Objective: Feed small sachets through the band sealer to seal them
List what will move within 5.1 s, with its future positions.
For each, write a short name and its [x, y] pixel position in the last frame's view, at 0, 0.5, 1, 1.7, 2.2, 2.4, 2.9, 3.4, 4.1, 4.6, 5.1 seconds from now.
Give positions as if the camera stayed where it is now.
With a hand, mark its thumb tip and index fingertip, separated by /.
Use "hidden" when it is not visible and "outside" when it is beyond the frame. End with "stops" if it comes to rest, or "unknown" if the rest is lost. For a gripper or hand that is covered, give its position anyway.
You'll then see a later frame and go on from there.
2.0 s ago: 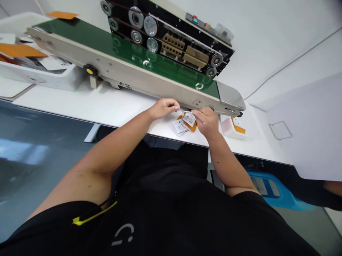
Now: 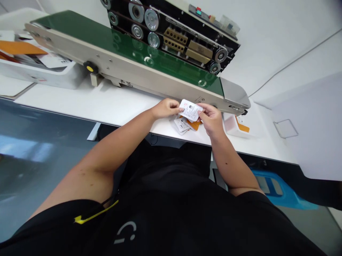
white printed sachet: [191, 110] [190, 103] [234, 64] [205, 58] [189, 39] [189, 39] [189, 39] [189, 39] [189, 39] [189, 39] hidden
white printed sachet: [181, 124] [181, 124] [181, 124] [181, 124] [178, 125] [179, 125] [182, 109] [186, 111] [188, 111] [185, 114] [247, 58]
left hand: [184, 111]/[180, 112] [185, 109]/[178, 110] [184, 110]/[183, 108] [184, 111]/[181, 111] [177, 134]/[188, 122] [176, 134]/[189, 123] [181, 104]/[178, 105] [184, 110]/[179, 106] [184, 107]/[180, 105] [182, 107]/[178, 106] [182, 113]/[182, 110]
right hand: [197, 111]/[195, 106] [199, 105]/[199, 105] [236, 70]/[232, 74] [207, 68]/[204, 72] [183, 121]/[180, 121] [184, 122]/[182, 122] [190, 117]/[189, 113] [191, 116]/[190, 117] [194, 115]/[193, 117] [190, 117]/[187, 120] [243, 72]/[246, 69]

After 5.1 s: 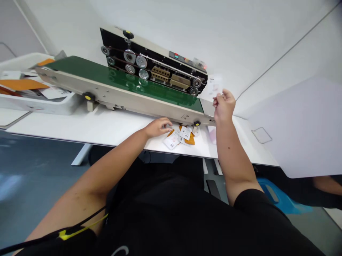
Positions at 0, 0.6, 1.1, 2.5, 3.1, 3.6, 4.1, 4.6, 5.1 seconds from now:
white printed sachet: [215, 87] [200, 93] [192, 91] [151, 76] [151, 76] [151, 76] [151, 76] hidden hidden
white printed sachet: [172, 141] [172, 141] [172, 141] [178, 133] [178, 133] [178, 135] [173, 133] [208, 94] [189, 90]
left hand: [172, 130]/[172, 127] [171, 130]/[171, 128] [171, 130]/[171, 129] [173, 129]/[168, 127] [172, 132]/[166, 128] [172, 134]/[170, 131] [171, 128]/[170, 129] [169, 127]/[169, 128] [170, 140]/[174, 135]
right hand: [215, 95]/[217, 93] [201, 98]/[205, 96] [196, 95]/[199, 93] [181, 138]/[180, 133] [182, 139]/[182, 130] [183, 139]/[178, 138] [179, 135]/[174, 130] [210, 97]/[213, 95] [197, 96]/[198, 94]

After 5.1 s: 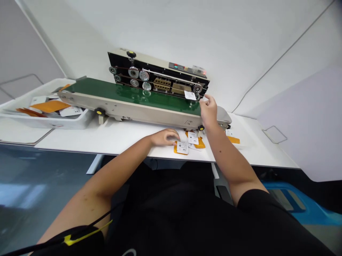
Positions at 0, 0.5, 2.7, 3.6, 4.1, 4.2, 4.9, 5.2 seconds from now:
white printed sachet: [182, 147] [184, 142] [183, 145] [184, 142] [183, 141] [184, 141] [185, 137] [186, 136]
left hand: [176, 145]/[179, 140] [178, 144]/[181, 144] [86, 80]/[72, 82] unknown
right hand: [199, 101]/[200, 98] [182, 143]/[181, 135] [183, 142]/[183, 143] [184, 140]/[187, 139] [186, 137]/[186, 132] [186, 137]/[186, 133] [190, 136]/[187, 136] [191, 135]/[188, 136]

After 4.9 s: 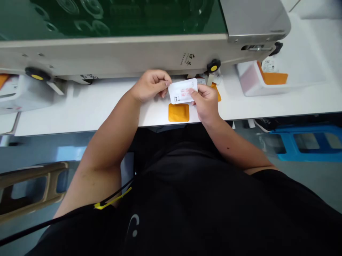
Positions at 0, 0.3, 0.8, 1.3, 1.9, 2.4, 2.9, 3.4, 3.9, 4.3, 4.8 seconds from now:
white printed sachet: [183, 91] [183, 90] [183, 92] [184, 91] [182, 91] [181, 89] [179, 96] [191, 82] outside outside outside
left hand: [173, 83]/[169, 88] [171, 84]/[166, 88] [169, 90]/[168, 90] [167, 88]/[168, 90] [169, 85]/[168, 89] [166, 78]/[168, 81] [171, 87]/[167, 91] [170, 89]/[164, 90] [168, 95]/[166, 95] [167, 96]/[167, 96] [169, 90]/[168, 93]
right hand: [190, 88]/[187, 89] [191, 87]/[188, 89] [189, 88]/[186, 92] [189, 87]/[187, 90] [188, 87]/[186, 90] [189, 88]/[188, 93] [184, 95]/[184, 88] [201, 72]/[207, 66] outside [211, 1]/outside [178, 114]/[169, 110]

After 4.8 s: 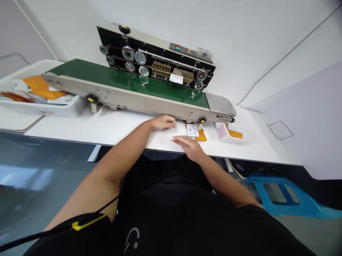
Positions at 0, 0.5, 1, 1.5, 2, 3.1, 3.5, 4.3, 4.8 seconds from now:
orange sachet: [177, 141] [183, 130] [184, 127] [183, 131] [180, 131] [180, 134] [177, 135] [181, 132] [181, 128]
left hand: [177, 126]/[174, 128] [179, 130]/[175, 128] [179, 129]/[175, 128] [180, 124]/[182, 124] [180, 130]/[177, 127] [182, 134]/[178, 133] [179, 134]/[176, 133] [184, 130]/[179, 129] [184, 124]/[177, 125]
right hand: [180, 143]/[175, 139] [185, 125]/[186, 127] [191, 126]/[191, 127] [189, 130]/[191, 131] [185, 129]/[187, 125] [183, 132]/[183, 135] [180, 133]/[180, 135] [184, 130]/[184, 132] [183, 129]/[183, 129]

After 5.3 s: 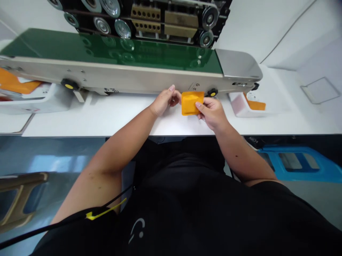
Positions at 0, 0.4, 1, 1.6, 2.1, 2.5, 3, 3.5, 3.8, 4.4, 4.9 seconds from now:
orange sachet: [192, 103] hidden hidden outside hidden hidden hidden hidden hidden hidden hidden
white printed sachet: [200, 106] [200, 106] [200, 106] [200, 106] [200, 106] [200, 106] [194, 105] [189, 103] [186, 103] [188, 99] [187, 106]
left hand: [175, 84]/[181, 103] [177, 89]/[180, 108] [180, 95]/[177, 110] [182, 98]/[177, 110] [183, 99]/[177, 111] [184, 98]/[177, 111] [183, 98]/[177, 111] [183, 99]/[177, 112] [185, 100]/[181, 106] [186, 102]/[185, 100] [187, 105]/[182, 107]
right hand: [197, 100]/[197, 105] [227, 39]/[231, 48] [225, 44]/[231, 39] [213, 43]/[220, 37] [207, 19]/[218, 25] [194, 103]/[194, 102] [194, 114]/[188, 106] [195, 115]/[186, 110] [195, 110]/[186, 106] [195, 102]/[197, 96] [195, 102]/[195, 99]

